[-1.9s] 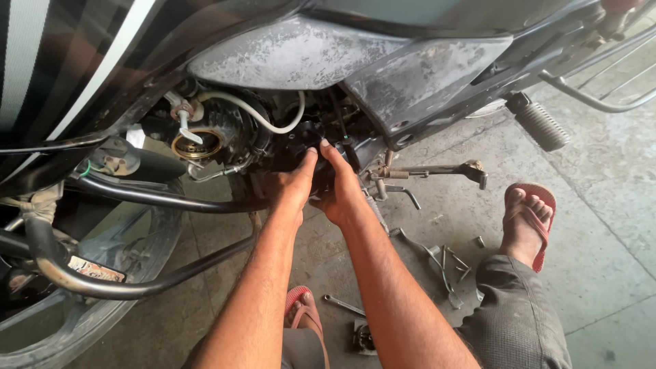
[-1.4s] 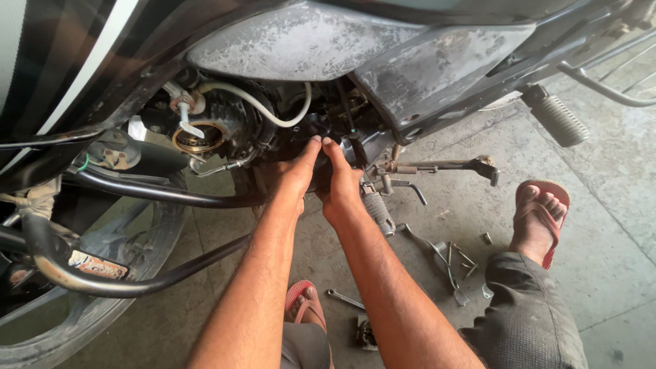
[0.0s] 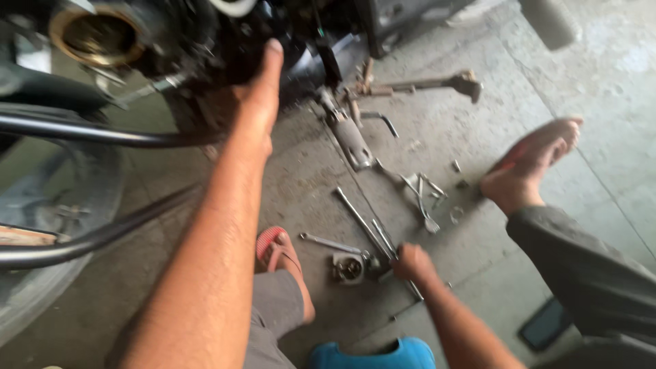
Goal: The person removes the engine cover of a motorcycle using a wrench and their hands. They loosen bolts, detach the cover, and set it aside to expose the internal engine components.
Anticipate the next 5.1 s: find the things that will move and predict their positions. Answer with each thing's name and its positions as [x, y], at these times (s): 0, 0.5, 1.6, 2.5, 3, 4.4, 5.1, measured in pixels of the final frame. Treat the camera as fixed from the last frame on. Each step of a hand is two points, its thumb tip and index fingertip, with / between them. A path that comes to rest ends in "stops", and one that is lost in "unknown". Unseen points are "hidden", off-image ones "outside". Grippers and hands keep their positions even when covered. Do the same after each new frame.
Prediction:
steel T-handle socket wrench: [391, 247] [398, 239] [297, 192] [333, 201] [301, 219] outside outside
black engine side cover: [282, 67] [269, 57] [273, 58] [279, 74] [285, 69] [269, 70] [270, 68]
left hand: [276, 45]/[249, 60] [269, 31]/[209, 87] [279, 46]/[230, 91] [285, 54]/[240, 78] [285, 49]/[252, 82] [216, 87]/[263, 90] [220, 90]/[258, 91]
right hand: [394, 263]/[401, 258] [399, 236]/[395, 244] [317, 234]/[303, 226] [331, 226]/[326, 221] [314, 249]/[302, 220] [369, 143]/[345, 28] [368, 132]/[355, 44]

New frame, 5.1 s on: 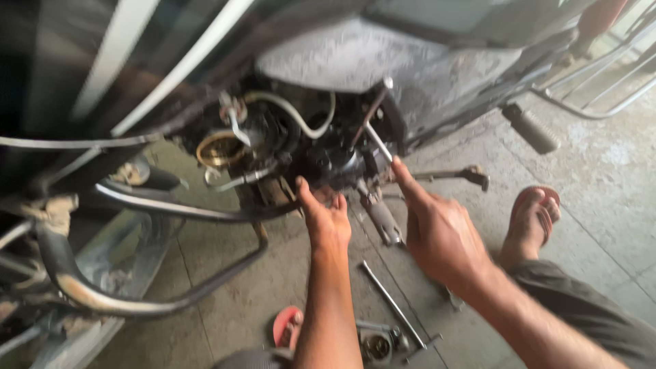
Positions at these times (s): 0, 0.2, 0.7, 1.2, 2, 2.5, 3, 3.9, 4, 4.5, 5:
left hand: [298, 182]/[319, 181] [297, 181]/[314, 177] [297, 183]/[314, 179] [299, 180]/[317, 177] [298, 186]/[316, 181] [299, 189]/[316, 184] [300, 188]/[317, 184] [322, 159]/[278, 182] [330, 156]/[279, 178] [298, 177]/[314, 171] [315, 168]/[311, 200]

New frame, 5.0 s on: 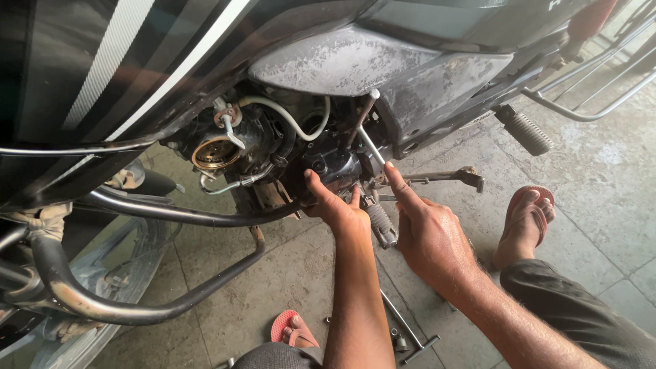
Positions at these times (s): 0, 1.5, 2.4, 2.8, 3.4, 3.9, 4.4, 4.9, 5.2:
steel T-handle socket wrench: [373, 149] [376, 149] [380, 143] [370, 143] [371, 152] [369, 146] [371, 154] [414, 236] [396, 356]
left hand: [310, 171]/[307, 203] [310, 178]/[297, 201] [305, 173]/[293, 192] [309, 178]/[312, 173] [315, 178]/[303, 189] [313, 177]/[302, 193] [313, 182]/[300, 202] [315, 175]/[298, 193] [318, 176]/[300, 179]
right hand: [404, 213]/[394, 159] [405, 216]/[396, 163] [404, 211]/[394, 154] [401, 210]/[387, 161] [399, 213]/[388, 161] [400, 213]/[393, 165] [403, 215]/[395, 169] [430, 271]/[439, 281] [426, 350]/[442, 355]

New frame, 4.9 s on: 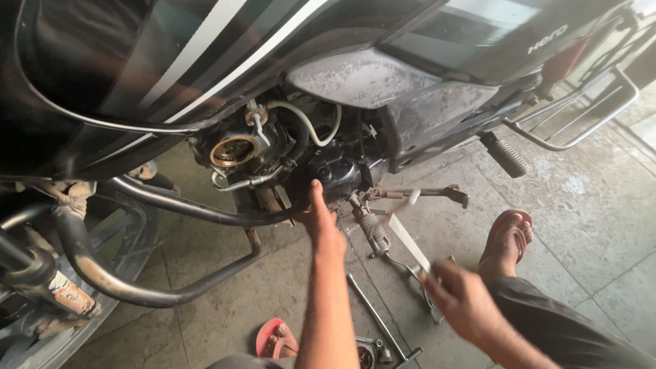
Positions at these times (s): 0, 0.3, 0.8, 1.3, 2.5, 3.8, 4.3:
steel T-handle socket wrench: [410, 244] [387, 364] [387, 364] hidden hidden hidden hidden
black engine side cover: [330, 175] [332, 180] [329, 179] [327, 187] [326, 185] [319, 185] [320, 186]
left hand: [318, 184]/[297, 202] [322, 185]/[301, 188] [299, 179]/[311, 192] [289, 186]/[305, 186] [288, 191]/[306, 187] [282, 187]/[305, 180] [284, 191]/[303, 185]
right hand: [423, 278]/[431, 288] [414, 360]/[428, 365] [349, 320]/[359, 327] [355, 171]/[342, 184] [355, 175]/[336, 187] [336, 177]/[350, 190] [337, 179]/[349, 189]

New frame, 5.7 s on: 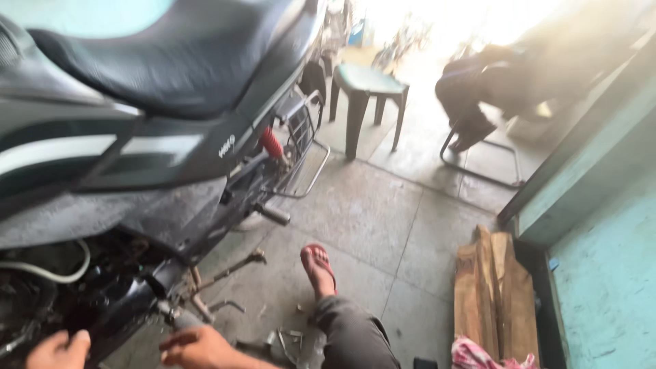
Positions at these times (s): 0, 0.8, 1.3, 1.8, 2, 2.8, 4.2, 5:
black engine side cover: [102, 307] [131, 330] [123, 333] [108, 339] stops
left hand: [89, 325]/[73, 335] [83, 341]/[75, 360] [103, 327]/[101, 352] [103, 329]/[95, 342] [101, 330]/[85, 342] [104, 327]/[83, 340] outside/[94, 349] outside/[93, 341]
right hand: [167, 359]/[164, 350] [156, 337]/[148, 345] [145, 326]/[129, 337] [114, 324]/[134, 330] [113, 326]/[124, 334] [118, 327]/[152, 330] [161, 340]/[158, 312] [167, 335]/[156, 309]

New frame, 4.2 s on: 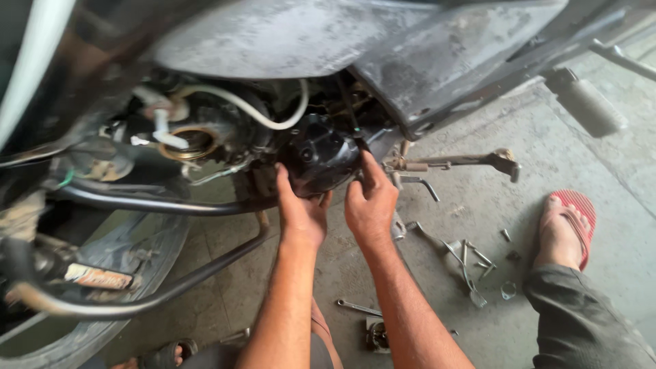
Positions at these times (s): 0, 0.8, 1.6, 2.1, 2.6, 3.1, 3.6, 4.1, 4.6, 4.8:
right hand: [359, 181]/[364, 150] [366, 180]/[364, 146] [369, 180]/[365, 146] [346, 171]/[363, 150] [308, 182]/[353, 141] [309, 182]/[348, 145] [310, 181]/[349, 147] [310, 178]/[353, 142] [317, 182]/[353, 152] [318, 183]/[354, 154]

